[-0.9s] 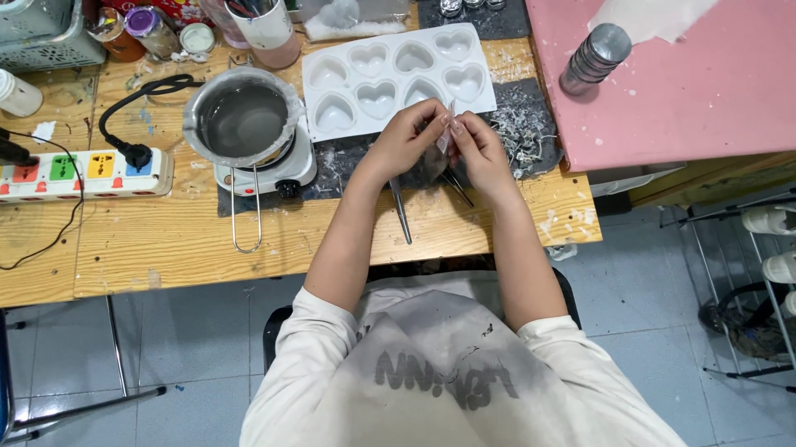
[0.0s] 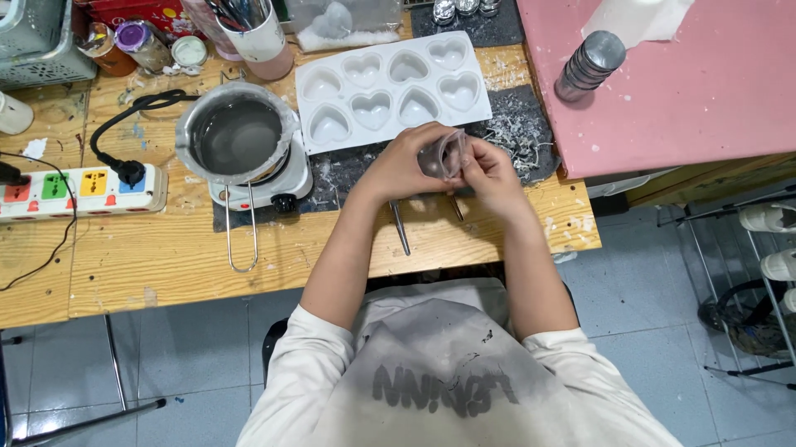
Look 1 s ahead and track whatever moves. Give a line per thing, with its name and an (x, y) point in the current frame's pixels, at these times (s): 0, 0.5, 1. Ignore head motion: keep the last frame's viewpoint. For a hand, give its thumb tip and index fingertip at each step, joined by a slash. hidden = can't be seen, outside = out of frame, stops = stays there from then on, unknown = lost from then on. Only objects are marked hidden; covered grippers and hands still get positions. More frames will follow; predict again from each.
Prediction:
left hand: (457, 187)/(458, 135) (455, 170)/(455, 118) (456, 175)/(458, 120)
right hand: (464, 153)/(458, 160) (499, 135)/(500, 124) (489, 139)/(496, 127)

